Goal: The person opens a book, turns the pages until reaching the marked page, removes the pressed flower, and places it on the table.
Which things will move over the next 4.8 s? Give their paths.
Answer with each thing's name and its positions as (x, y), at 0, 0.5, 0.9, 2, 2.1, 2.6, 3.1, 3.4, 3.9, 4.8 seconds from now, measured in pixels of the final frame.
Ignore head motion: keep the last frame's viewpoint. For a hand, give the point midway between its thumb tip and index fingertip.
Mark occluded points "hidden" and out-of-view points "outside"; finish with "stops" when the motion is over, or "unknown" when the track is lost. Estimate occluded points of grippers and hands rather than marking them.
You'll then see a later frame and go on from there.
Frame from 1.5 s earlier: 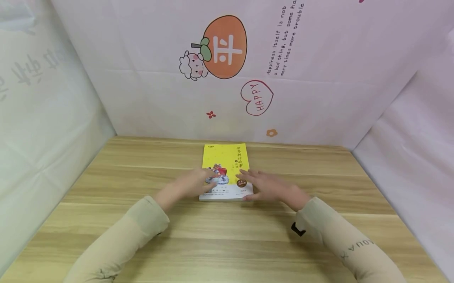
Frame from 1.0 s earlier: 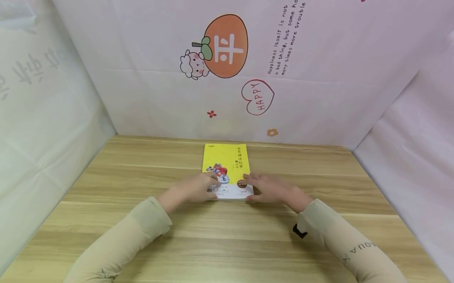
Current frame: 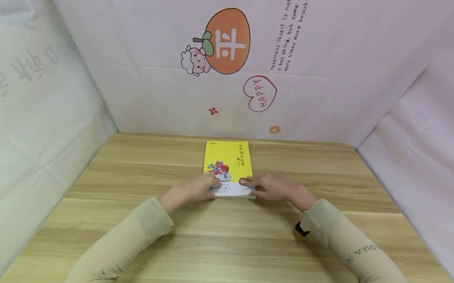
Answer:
yellow paperback book: (228, 168) (228, 168) (228, 168) (228, 167) (228, 167) (228, 168) (228, 168) (227, 168) (226, 169) (215, 166)
left hand: (223, 192) (225, 192) (229, 191) (249, 185) (249, 184) (245, 182) (239, 177) (235, 169) (224, 158) (205, 166)
right hand: (250, 190) (252, 187) (251, 185) (251, 182) (251, 181) (254, 175) (254, 195) (255, 197) (255, 198) (252, 193)

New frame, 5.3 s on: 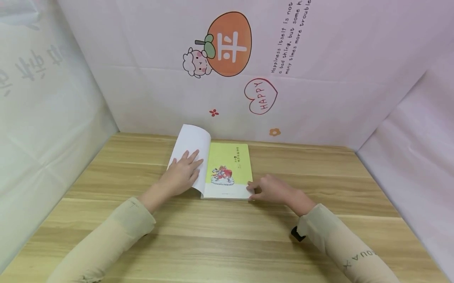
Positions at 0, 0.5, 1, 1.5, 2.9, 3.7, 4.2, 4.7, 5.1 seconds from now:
left hand: (205, 166) (206, 170) (201, 172) stops
right hand: (252, 195) (253, 195) (254, 195) (254, 195) (253, 188) (251, 179) (243, 173) (237, 167) (235, 165)

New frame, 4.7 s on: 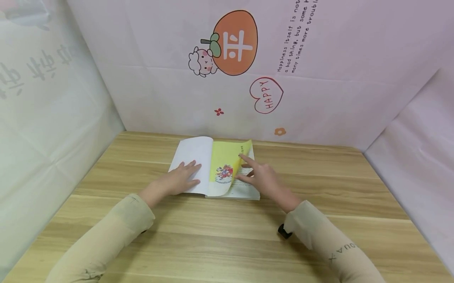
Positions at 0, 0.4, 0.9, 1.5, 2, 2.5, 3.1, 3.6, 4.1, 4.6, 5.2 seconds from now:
right hand: (242, 166) (240, 164) (231, 175) (225, 183) (218, 185) (213, 190) (210, 198) (205, 203) (210, 201) (233, 193) (249, 194)

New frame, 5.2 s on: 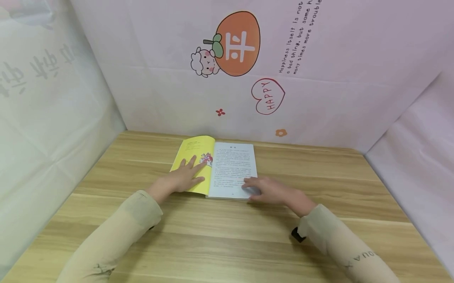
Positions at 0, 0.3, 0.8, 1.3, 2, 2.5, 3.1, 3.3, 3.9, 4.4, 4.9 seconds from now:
right hand: (250, 195) (252, 195) (257, 196) (259, 194) (259, 191) (259, 193) (259, 193) (260, 193) (261, 192) (257, 186) (246, 170)

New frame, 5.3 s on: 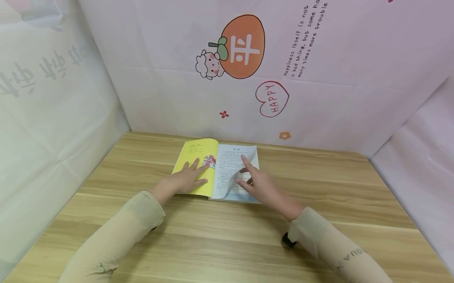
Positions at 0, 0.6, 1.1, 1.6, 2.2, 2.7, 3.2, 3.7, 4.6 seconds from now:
left hand: (212, 172) (213, 172) (211, 170) (199, 155) (204, 152) (221, 167) (223, 171) (220, 172) (214, 171)
right hand: (243, 168) (231, 178) (228, 180) (227, 181) (224, 183) (219, 185) (216, 188) (223, 191) (242, 193)

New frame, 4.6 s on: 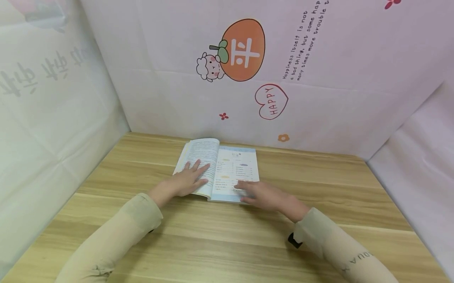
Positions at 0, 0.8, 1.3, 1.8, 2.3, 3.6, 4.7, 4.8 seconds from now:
right hand: (241, 194) (259, 199) (262, 203) (262, 203) (264, 200) (256, 178) (243, 180) (244, 180)

